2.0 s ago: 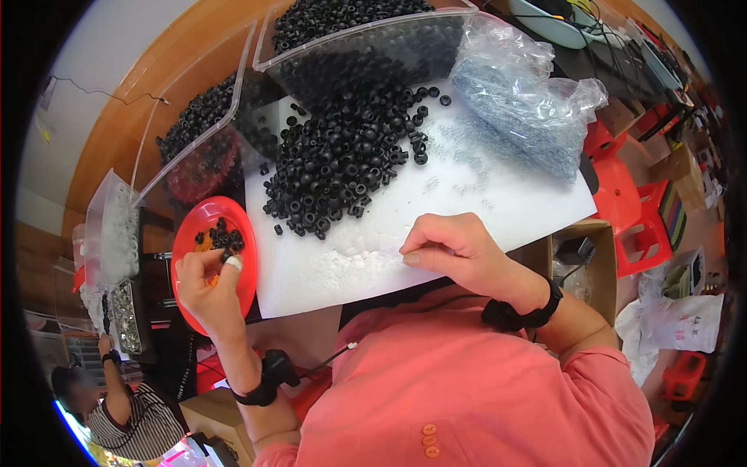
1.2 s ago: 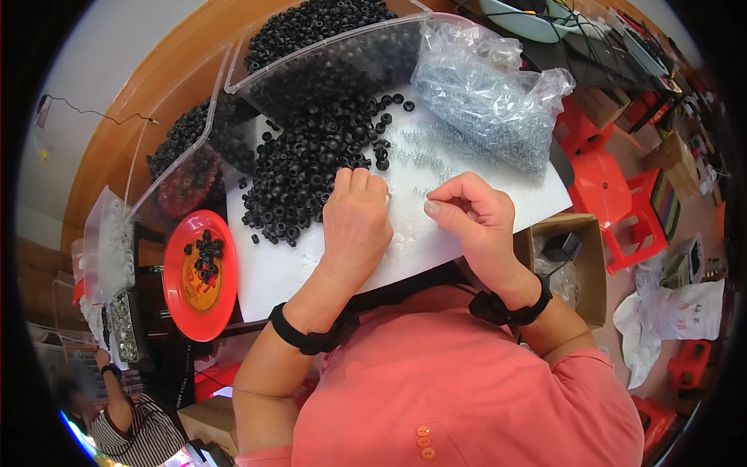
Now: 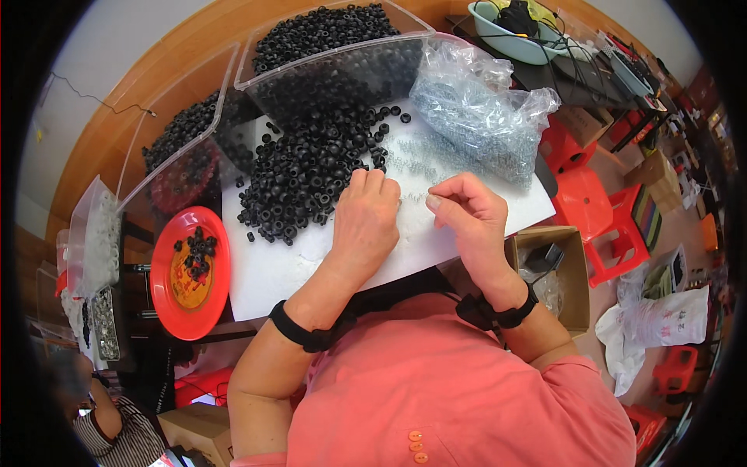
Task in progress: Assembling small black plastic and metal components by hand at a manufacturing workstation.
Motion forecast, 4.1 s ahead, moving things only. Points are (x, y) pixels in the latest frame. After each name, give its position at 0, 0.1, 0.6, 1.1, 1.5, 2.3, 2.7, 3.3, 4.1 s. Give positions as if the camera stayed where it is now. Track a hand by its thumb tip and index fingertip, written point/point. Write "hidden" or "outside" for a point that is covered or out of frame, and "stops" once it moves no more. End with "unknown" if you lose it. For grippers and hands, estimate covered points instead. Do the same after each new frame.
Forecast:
small metal spring: hidden hidden (411, 200) (354, 234) (351, 240) (355, 253) (361, 251) stops
left hand: (389, 203)/(395, 195) (392, 202)/(396, 196) (396, 206)/(396, 204) (329, 231)/(315, 209) (331, 224)/(314, 170) (296, 259)/(286, 207) (314, 265)/(326, 225) (307, 282)/(305, 268) (328, 273)/(329, 256)
right hand: (429, 199)/(432, 197) (430, 198)/(431, 195) (419, 207)/(414, 194) (361, 235)/(358, 226) (359, 242)/(360, 237) (363, 254)/(357, 249) (368, 255)/(363, 246) (368, 256)/(364, 248) (371, 254)/(371, 248)

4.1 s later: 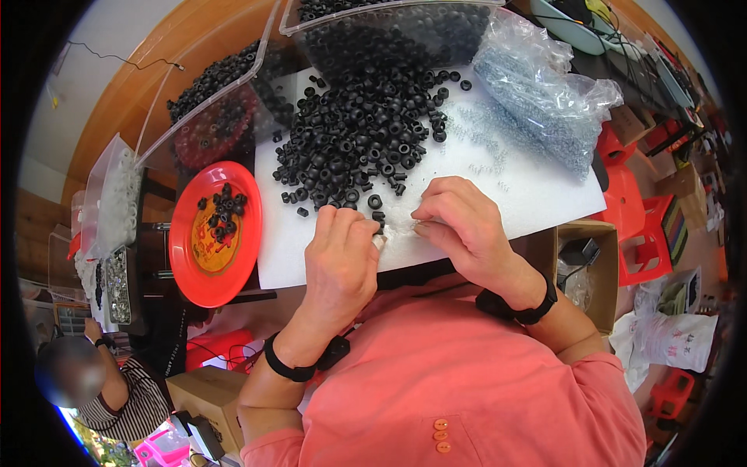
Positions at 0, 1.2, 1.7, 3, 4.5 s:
round black plastic shell: hidden (377, 241) (394, 235) stops
left hand: (372, 242)/(377, 224) (375, 248)/(383, 233) (383, 240)/(396, 224) (384, 232)/(392, 214) (383, 236)/(390, 217)
right hand: (423, 225)/(427, 219) (412, 249)/(396, 233) (419, 192)/(410, 185) (419, 208)/(420, 201) (410, 219)/(405, 203)

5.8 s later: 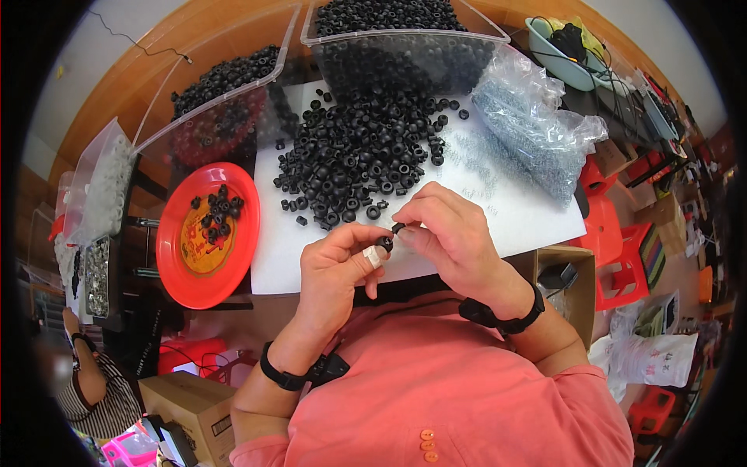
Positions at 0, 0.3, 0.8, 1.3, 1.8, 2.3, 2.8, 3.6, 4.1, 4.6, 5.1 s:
round black plastic shell: (384, 244) (384, 245) (382, 244) (382, 245) (383, 246) (386, 245) (400, 241) (398, 257) hidden hidden hidden
left hand: (380, 248)/(385, 234) (381, 249)/(385, 232) (378, 246)/(380, 233) (377, 248)/(379, 235) (379, 248)/(381, 234) (380, 246)/(380, 235) (386, 245)/(395, 238) (389, 255)/(396, 254) (387, 263)/(402, 251) (383, 257)/(401, 240) (391, 256)/(404, 242)
right hand: (408, 236)/(407, 221) (400, 243)/(399, 231) (396, 236)/(392, 230) (400, 250)/(392, 233) (400, 240)/(397, 231) (396, 245)/(395, 235) (399, 249)/(408, 231) (389, 264)/(407, 256) (396, 260)/(410, 241) (408, 247)/(411, 235) (416, 241)/(413, 235)

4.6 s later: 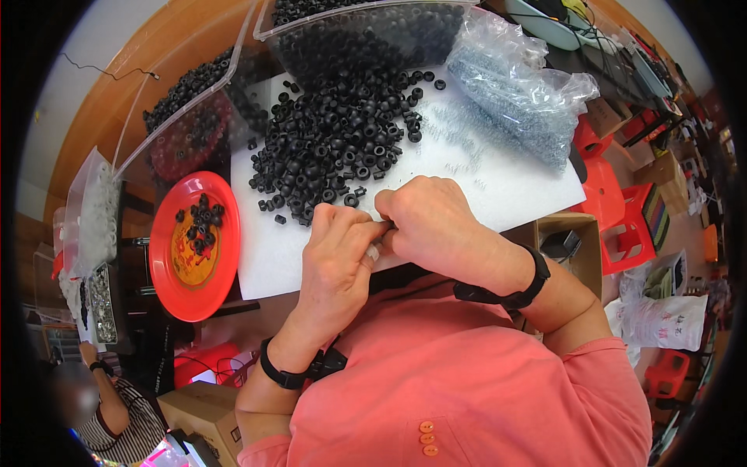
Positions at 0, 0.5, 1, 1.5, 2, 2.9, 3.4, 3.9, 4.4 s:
round black plastic shell: hidden hidden hidden hidden (217, 212) (224, 249) stops
left hand: (368, 247)/(384, 228) (378, 244)/(388, 229) (379, 236)/(388, 215) (383, 237)/(389, 217) (219, 223)/(208, 208) (368, 244)/(375, 233) (344, 242)/(348, 220) (342, 249)/(342, 233) (339, 208)/(352, 190)
right hand: (395, 233)/(397, 220) (402, 226)/(399, 220) (405, 214)/(408, 214) (395, 222)/(401, 216) (420, 208)/(421, 206) (487, 175)/(495, 171) (450, 177)/(454, 172) (448, 172)/(448, 164) (455, 171)/(453, 169)

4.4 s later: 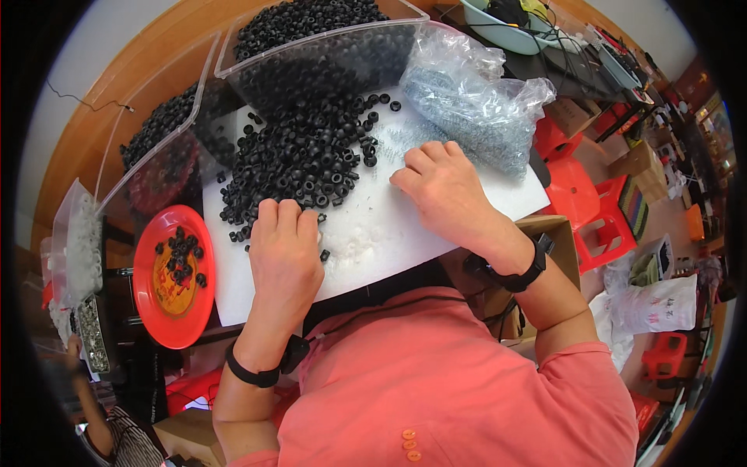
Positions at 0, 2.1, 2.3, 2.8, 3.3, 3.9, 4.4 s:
round black plastic shell: hidden (304, 263) (299, 263) (319, 263) (324, 261) stops
left hand: (304, 235)/(314, 217) (300, 270)/(303, 250) (296, 269)/(300, 249) (313, 269)/(317, 249) (318, 266)/(323, 248) (320, 266)/(323, 252) (321, 268)/(321, 254)
right hand: (414, 189)/(411, 188) (345, 229)/(343, 223) (378, 213)/(369, 208) (382, 206)/(382, 199) (349, 237)/(349, 227) (335, 256)/(327, 249) (341, 263)/(334, 255)

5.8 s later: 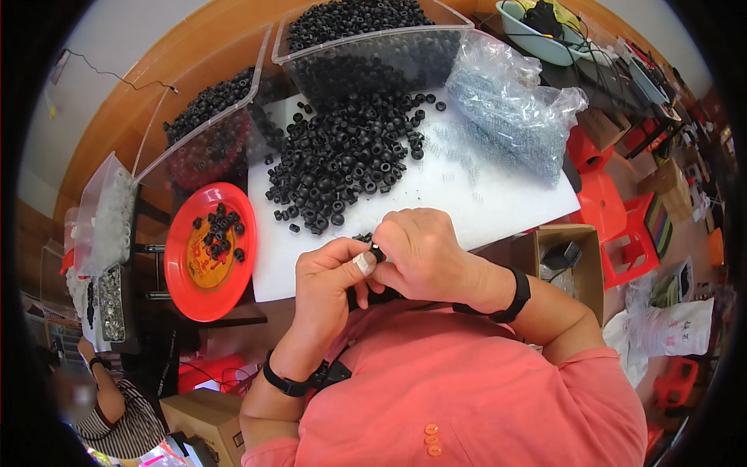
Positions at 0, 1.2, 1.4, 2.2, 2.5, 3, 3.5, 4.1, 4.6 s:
round black plastic shell: hidden hidden hidden hidden hidden (387, 221) (367, 231) (343, 243) (368, 243)
left hand: (371, 252)/(378, 255) (320, 251)/(321, 241) (353, 249)/(360, 235) (347, 197)/(348, 189) (354, 202)/(354, 191) (384, 233)/(391, 217) (365, 246)/(371, 232) (335, 248)/(339, 232) (360, 246)/(366, 232)
right hand: (379, 258)/(391, 248) (485, 207)/(484, 200) (479, 204)/(476, 197) (472, 213)/(469, 206) (465, 211)/(460, 204) (439, 217)/(433, 207) (382, 265)/(365, 238) (385, 240)/(384, 232) (424, 208)/(425, 204)

